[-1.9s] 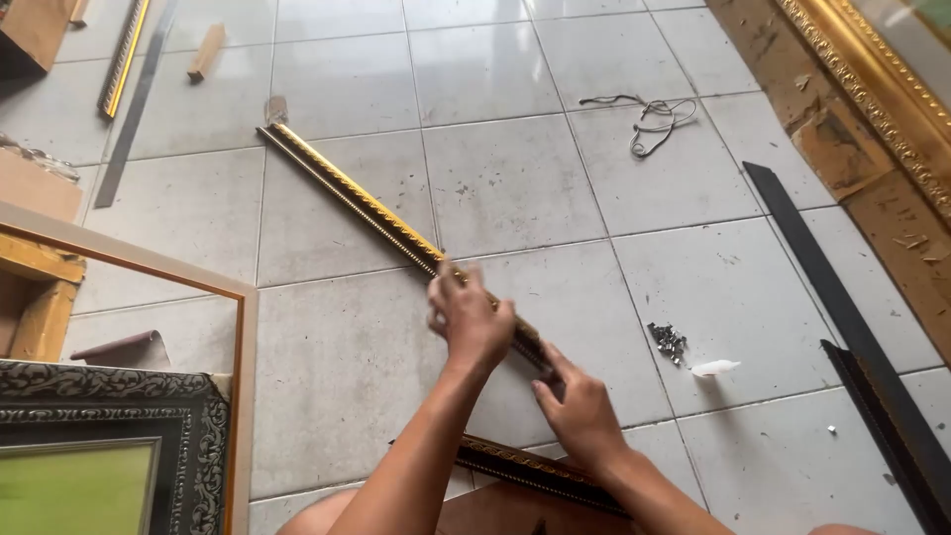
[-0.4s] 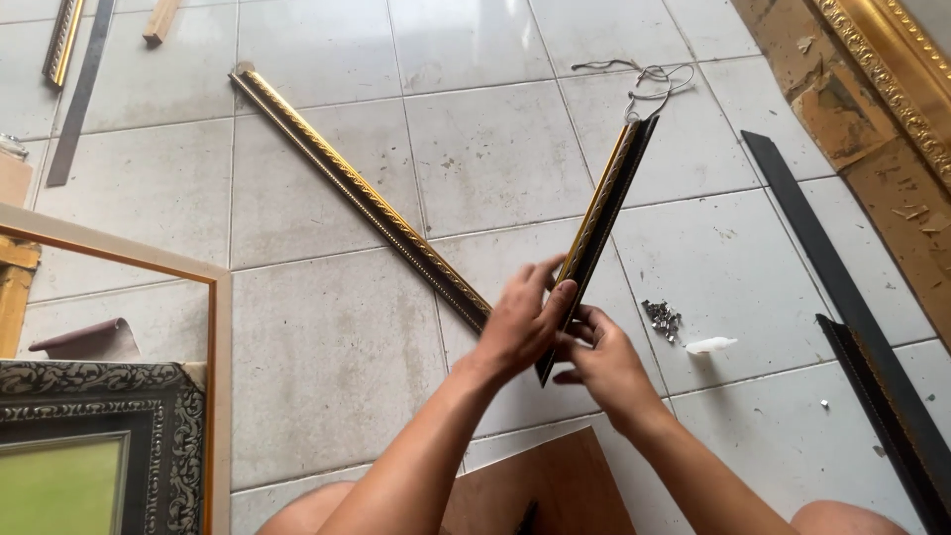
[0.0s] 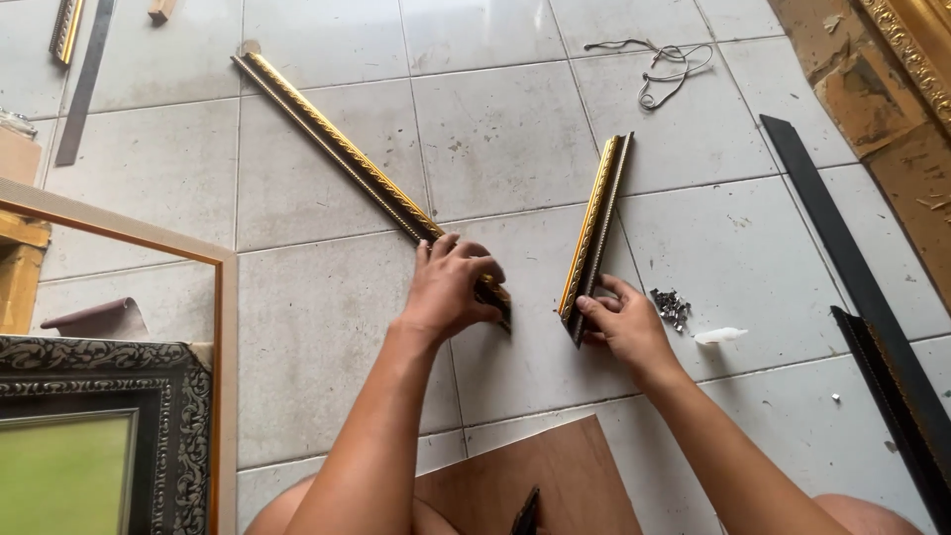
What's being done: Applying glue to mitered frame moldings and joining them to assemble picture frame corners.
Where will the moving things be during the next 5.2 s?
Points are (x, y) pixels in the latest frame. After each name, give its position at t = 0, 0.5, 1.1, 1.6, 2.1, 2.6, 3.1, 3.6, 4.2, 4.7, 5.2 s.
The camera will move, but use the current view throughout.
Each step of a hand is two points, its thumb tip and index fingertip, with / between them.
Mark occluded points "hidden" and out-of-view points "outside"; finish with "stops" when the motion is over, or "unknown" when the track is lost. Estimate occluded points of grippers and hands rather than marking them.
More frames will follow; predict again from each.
long black and gold frame molding: (371, 184) (358, 228) (361, 225) (368, 224) (370, 225) (370, 224) (369, 224) (369, 224) (366, 223) stops
left hand: (499, 323)/(498, 284) (533, 330)/(530, 291) (539, 335)/(534, 293) (544, 336)/(541, 300) (549, 336)/(542, 303) (552, 335)/(545, 300) (551, 333)/(545, 299) (554, 335)/(547, 298) (548, 332)/(565, 304) (546, 333)/(564, 308) (549, 333)/(564, 312)
right hand: (582, 303)/(597, 280) (582, 297)/(598, 282) (573, 301)/(587, 284) (577, 298)/(590, 279) (577, 305)/(582, 339) (580, 297)/(584, 336) (578, 297)/(579, 335) (577, 296)/(581, 336) (571, 318)/(575, 336) (591, 334)/(581, 335) (614, 324)/(603, 305)

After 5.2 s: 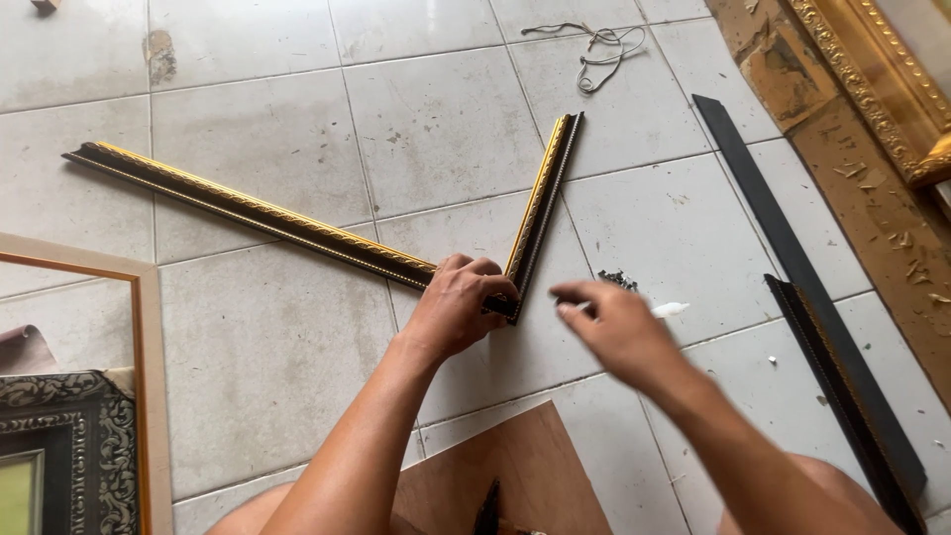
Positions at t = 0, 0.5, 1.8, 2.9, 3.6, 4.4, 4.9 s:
small white glue bottle: (667, 311) (667, 311) (667, 311) (667, 311) (580, 311) (538, 339) (537, 336)
right hand: (560, 311)/(550, 292) (685, 344)/(715, 308) (524, 370)/(534, 323) (533, 369)/(530, 345) (564, 312)/(570, 305) (523, 345)/(525, 339) (524, 341)/(528, 331)

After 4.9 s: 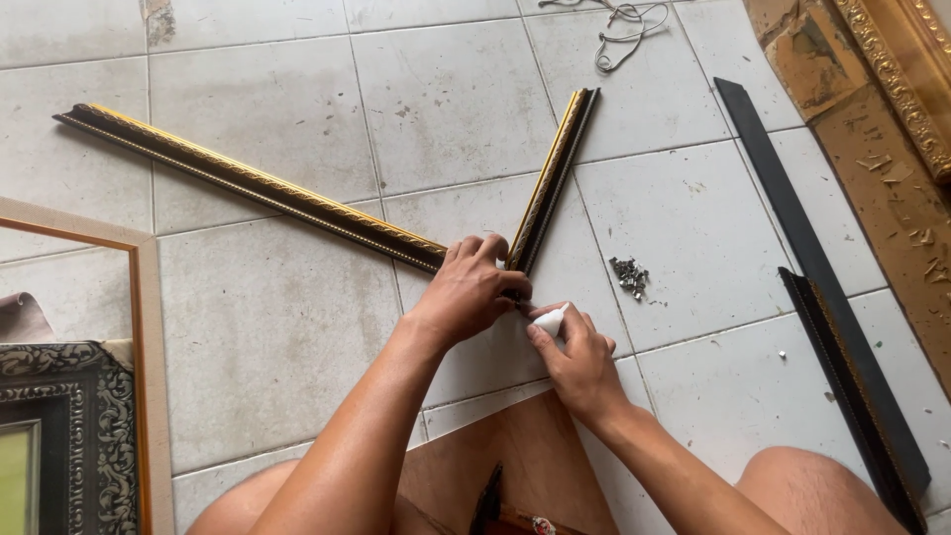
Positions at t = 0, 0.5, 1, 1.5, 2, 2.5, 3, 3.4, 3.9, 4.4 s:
small white glue bottle: (548, 321) (555, 313) (557, 310) (558, 310) (566, 305) (567, 306) (566, 307) stops
left hand: (511, 305)/(523, 295) (497, 309)/(509, 261) (498, 307)/(501, 270) (497, 304)/(507, 279) (500, 304)/(508, 273) (503, 300)/(505, 271) (503, 300)/(510, 272) (499, 297)/(508, 270) (503, 301)/(522, 268) (501, 293)/(532, 291)
right hand: (531, 326)/(535, 316) (535, 310)/(539, 304) (541, 310)/(541, 307) (543, 314)/(538, 313) (545, 306)/(539, 303) (548, 309)/(540, 308) stops

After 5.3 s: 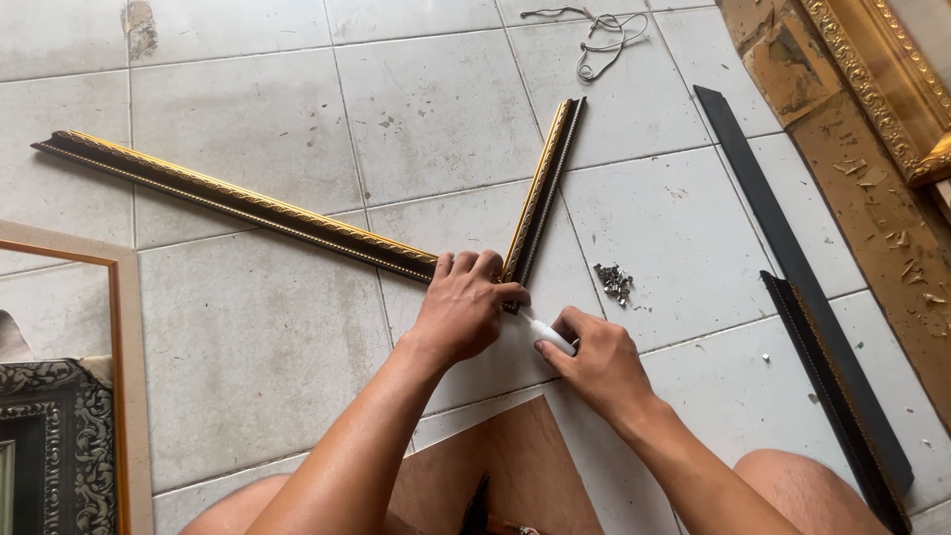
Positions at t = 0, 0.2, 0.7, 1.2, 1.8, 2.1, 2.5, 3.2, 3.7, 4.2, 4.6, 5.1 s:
small white glue bottle: (550, 336) (548, 334) (551, 336) (550, 336) (549, 335) (548, 335) (548, 335) (647, 286) (665, 282) stops
left hand: (486, 297)/(516, 303) (490, 298)/(517, 302) (493, 299)/(517, 302) (495, 300)/(518, 301) (493, 298)/(519, 303) (493, 299)/(518, 303) (492, 298)/(520, 303) (493, 300)/(519, 301) (497, 302)/(518, 301) (497, 300)/(519, 303) (500, 308)/(516, 302) (523, 315)/(515, 307)
right hand: (546, 346)/(558, 342) (546, 346)/(558, 342) (547, 344)/(559, 343) (546, 344)/(558, 343) (543, 345)/(556, 346) (542, 346)/(556, 347) (542, 347)/(555, 348) (635, 298)/(652, 283) (656, 300)/(667, 296) (522, 355)/(532, 358) (536, 332)/(556, 332) (547, 317)/(548, 334)

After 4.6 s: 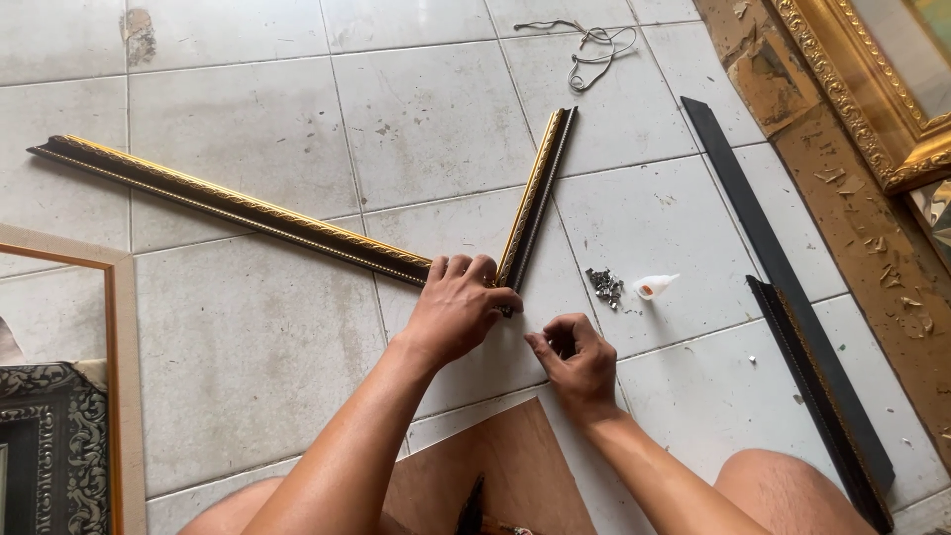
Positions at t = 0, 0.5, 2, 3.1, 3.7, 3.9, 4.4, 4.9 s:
long black and gold frame molding: (267, 218) (266, 218) (318, 195) (331, 205) (342, 127) (383, 91) (494, 71) (479, 75)
short black and gold frame molding: (535, 205) (533, 203) (564, 214) (581, 228) (630, 201) (702, 207) (741, 376) (741, 379)
left hand: (494, 313)/(509, 307) (517, 319)/(508, 312) (490, 306)/(501, 270) (501, 261)/(477, 273) (516, 253)/(472, 236) (525, 251)/(445, 184) (538, 259)/(482, 173) (537, 262)/(512, 184)
right hand: (529, 336)/(549, 337) (540, 322)/(541, 338) (567, 290)/(560, 276) (548, 282)/(542, 287) (551, 283)/(551, 280) (540, 303)/(556, 286) (534, 307)/(559, 309) (528, 310)/(554, 312)

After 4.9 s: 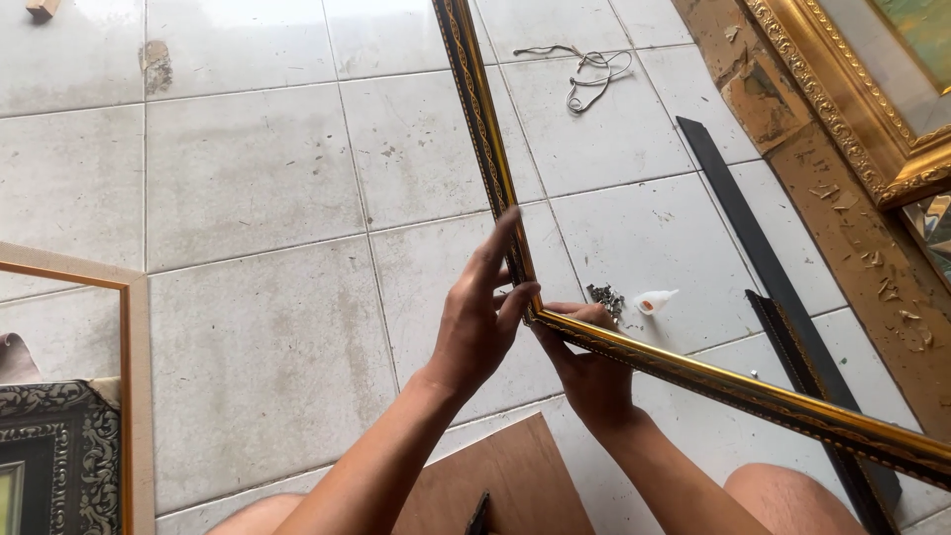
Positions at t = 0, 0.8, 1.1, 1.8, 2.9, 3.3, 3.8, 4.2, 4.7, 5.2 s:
long black and gold frame molding: (477, 104) (520, 100) (496, 106) (506, 99) (464, 95) (478, 98) (519, 103) (526, 103) stops
short black and gold frame molding: (736, 392) (709, 441) (702, 438) (660, 448) (633, 437) (608, 440) stops
small white glue bottle: (652, 302) (652, 302) (652, 302) (652, 302) (652, 302) (640, 276) (574, 317) (571, 317) stops
left hand: (535, 280)/(510, 206) (535, 315)/(571, 259) (535, 310)/(556, 244) (532, 311)/(550, 235) (507, 295)/(522, 231) (507, 301)/(530, 239) (512, 308)/(544, 254) stops
right hand: (527, 326)/(553, 328) (529, 323)/(550, 327) (536, 325)/(549, 311) (529, 327)/(538, 309) (669, 316)/(707, 299) (619, 283)/(612, 280) (558, 325)/(565, 322) (557, 324)/(564, 320) stops

